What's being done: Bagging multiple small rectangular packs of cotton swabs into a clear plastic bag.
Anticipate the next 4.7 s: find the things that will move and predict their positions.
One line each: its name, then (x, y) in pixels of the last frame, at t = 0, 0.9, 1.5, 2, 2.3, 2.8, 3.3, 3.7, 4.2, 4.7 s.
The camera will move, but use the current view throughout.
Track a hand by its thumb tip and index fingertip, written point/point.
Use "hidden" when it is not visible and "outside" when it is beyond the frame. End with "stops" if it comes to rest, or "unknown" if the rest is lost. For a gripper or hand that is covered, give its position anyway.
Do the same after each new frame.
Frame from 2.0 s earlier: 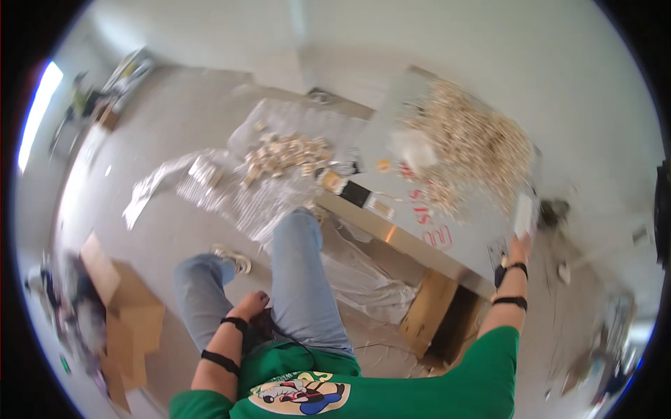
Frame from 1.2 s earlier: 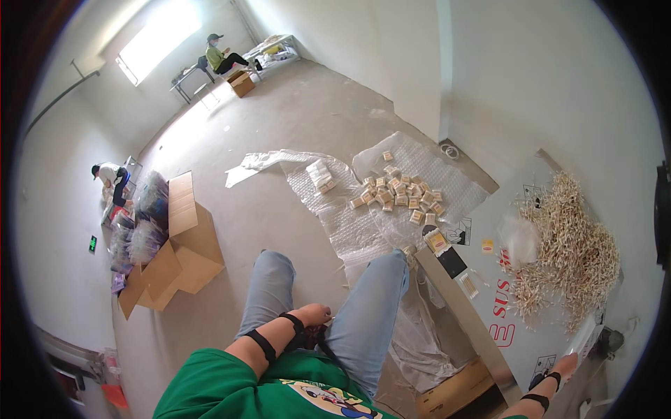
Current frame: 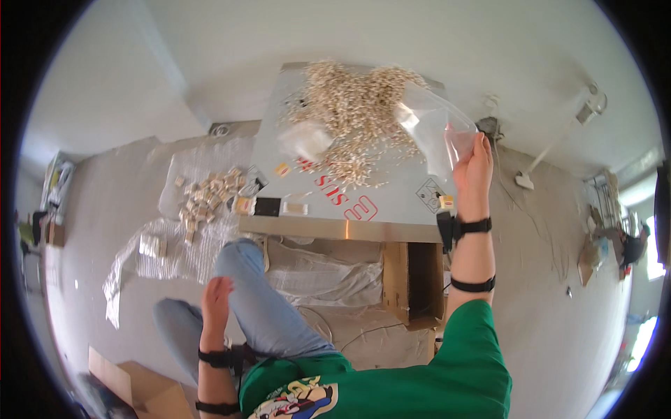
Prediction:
clear plastic zip bag: (435, 128) (227, 271) (165, 315) (164, 307) (178, 283) (173, 241) (184, 234) (181, 218) (181, 217) (184, 206)
left hand: (226, 282)/(230, 282) (217, 289)/(227, 296) (153, 307)/(159, 304) (162, 294)/(168, 297) (166, 257)/(170, 263) (175, 232)/(175, 238) (171, 231)/(169, 236) (169, 230)/(165, 233) (167, 226)/(162, 224) (188, 228)/(180, 220)
right hand: (482, 134)/(472, 130) (274, 268)/(270, 270) (167, 314)/(161, 295) (163, 310)/(153, 297) (170, 264)/(166, 256) (177, 234)/(174, 229) (176, 226)/(176, 222) (181, 217)/(180, 211) (173, 226)/(171, 223) (172, 189)/(181, 193)

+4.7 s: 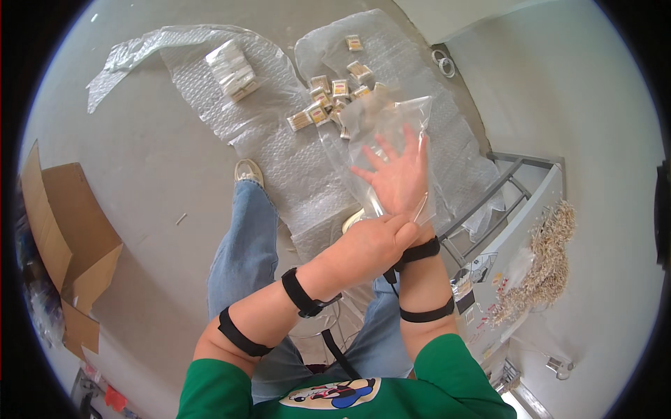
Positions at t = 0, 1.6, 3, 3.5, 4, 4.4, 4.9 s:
clear plastic zip bag: (390, 157) (321, 194) (313, 174) (337, 101) (332, 110) (336, 101) (331, 125)
pack of cotton swabs: (350, 132) (350, 132) (387, 131) (352, 137) (340, 90) (348, 70) (318, 118)
left hand: (397, 247)/(408, 234) (296, 183)/(292, 185) (299, 185)/(290, 192) (340, 187)/(343, 145) (315, 198)/(332, 158) (309, 181)/(314, 168) (308, 135)/(281, 88)
right hand: (423, 137)/(399, 127) (387, 135)/(384, 136) (372, 144)/(383, 132) (339, 149)/(343, 138) (335, 99)/(334, 88) (347, 84)/(344, 75) (322, 127)/(318, 112)

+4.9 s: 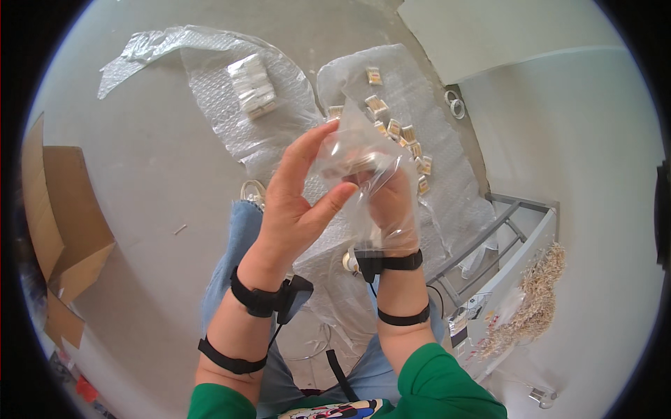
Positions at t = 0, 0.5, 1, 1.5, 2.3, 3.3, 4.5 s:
clear plastic zip bag: (369, 173) (350, 181) (330, 191) (347, 176) (342, 181) (330, 198) (334, 203)
pack of cotton swabs: (354, 162) (316, 155) (309, 183) (327, 173) (319, 174) (319, 174) (308, 194)
pack of cotton swabs: hidden (400, 188) (400, 188) (394, 189) (389, 190) (340, 203) (321, 189)
left hand: (352, 183)/(332, 132) (322, 173)/(315, 151) (300, 192)/(284, 191) (340, 198)/(327, 179) (339, 193)/(338, 178) (333, 214)/(331, 201) (311, 197)/(309, 200)
right hand: (355, 170)/(352, 154) (329, 178)/(344, 147) (317, 199)/(333, 172) (358, 190)/(350, 189) (388, 193)/(397, 195) (344, 211)/(337, 201) (319, 196)/(322, 187)

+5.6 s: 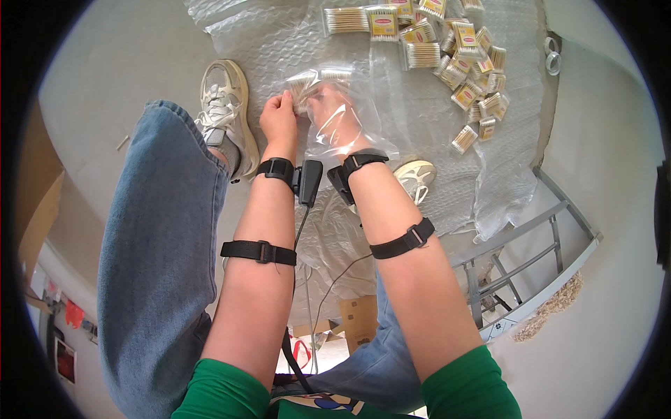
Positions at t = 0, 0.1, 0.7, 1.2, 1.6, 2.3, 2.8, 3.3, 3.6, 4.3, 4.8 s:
clear plastic zip bag: (338, 110) (335, 110) (338, 115) (343, 110) (343, 109) (354, 109) (363, 110) (353, 93) (351, 92) (363, 102) (356, 102)
pack of cotton swabs: (302, 91) (300, 91) (301, 88) (308, 87) (301, 85) (322, 105) (322, 105) (316, 70) (312, 72) (338, 68) (337, 66)
pack of cotton swabs: (333, 80) (332, 79) (328, 80) (328, 78) (325, 84) (339, 106) stops
left hand: (287, 91)/(287, 97) (287, 93)/(289, 98) (291, 100)/(276, 97) (315, 94)/(302, 73) (303, 81)/(278, 71) (338, 135)/(320, 124) (310, 146)/(304, 130) (351, 144)/(320, 132) (363, 142)/(371, 153) (352, 168)/(348, 175) (348, 164)/(343, 172)
right hand: (309, 102)/(317, 91) (307, 102)/(315, 91) (308, 93)/(310, 89) (325, 88)/(328, 66) (327, 96)/(338, 71) (401, 115)/(412, 108) (435, 118)/(443, 113) (337, 89)/(329, 83) (334, 94)/(321, 84) (338, 93)/(335, 86) (331, 87)/(335, 76)

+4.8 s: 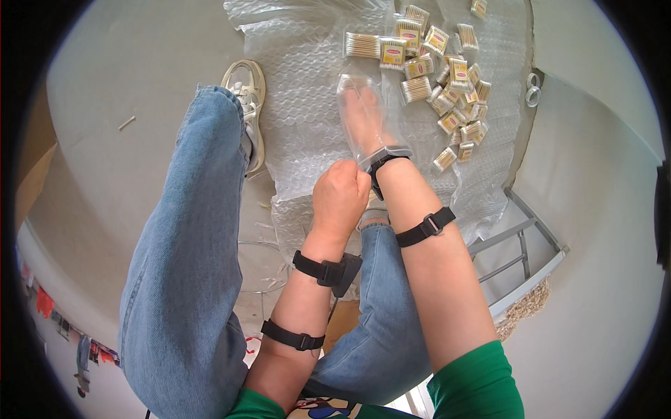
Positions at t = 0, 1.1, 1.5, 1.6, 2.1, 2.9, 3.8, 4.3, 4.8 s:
clear plastic zip bag: (367, 120) (369, 119) (377, 117) (373, 120) (370, 119) (367, 129) (363, 111) (364, 137) (395, 138)
pack of cotton swabs: (353, 87) (357, 84) (359, 83) (352, 85) (357, 84) (364, 96) (352, 110) (348, 114) hidden
left hand: (359, 171)/(353, 177) (360, 179)/(355, 185) (360, 168)/(354, 175) (360, 168)/(353, 177) (358, 175)/(353, 180) (344, 149)/(339, 168) (362, 174)/(355, 175) (364, 184)/(358, 186) (337, 171)/(332, 166)
right hand: (344, 104)/(347, 94) (349, 96)/(364, 82) (362, 103)/(364, 95) (362, 115)/(361, 112) (350, 104)/(350, 102) (408, 150)/(423, 135) (362, 151)/(355, 146) (331, 135)/(337, 138) (357, 142)/(357, 141)

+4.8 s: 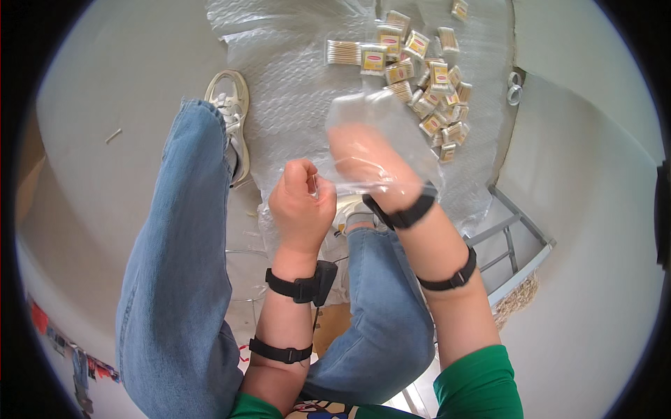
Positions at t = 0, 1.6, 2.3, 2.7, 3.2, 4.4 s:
clear plastic zip bag: (380, 145) (303, 133) stops
pack of cotton swabs: (399, 71) (402, 73) (337, 154) (347, 158) (339, 153) (357, 143)
pack of cotton swabs: (398, 92) (421, 82) (350, 146) (396, 143) (347, 157) (365, 149)
pack of cotton swabs: (373, 59) (373, 59) (373, 59) (373, 59) (373, 59) (368, 155)
left hand: (324, 179)/(319, 175) (382, 187)/(383, 171) (357, 151)/(349, 144) (345, 149)/(353, 146) (350, 150)/(338, 146) (383, 167)/(347, 132)
right hand: (342, 150)/(343, 148) (413, 87)/(412, 80) (359, 165)/(358, 152) (393, 155)/(400, 142) (360, 157)/(364, 147) (377, 167)/(379, 142)

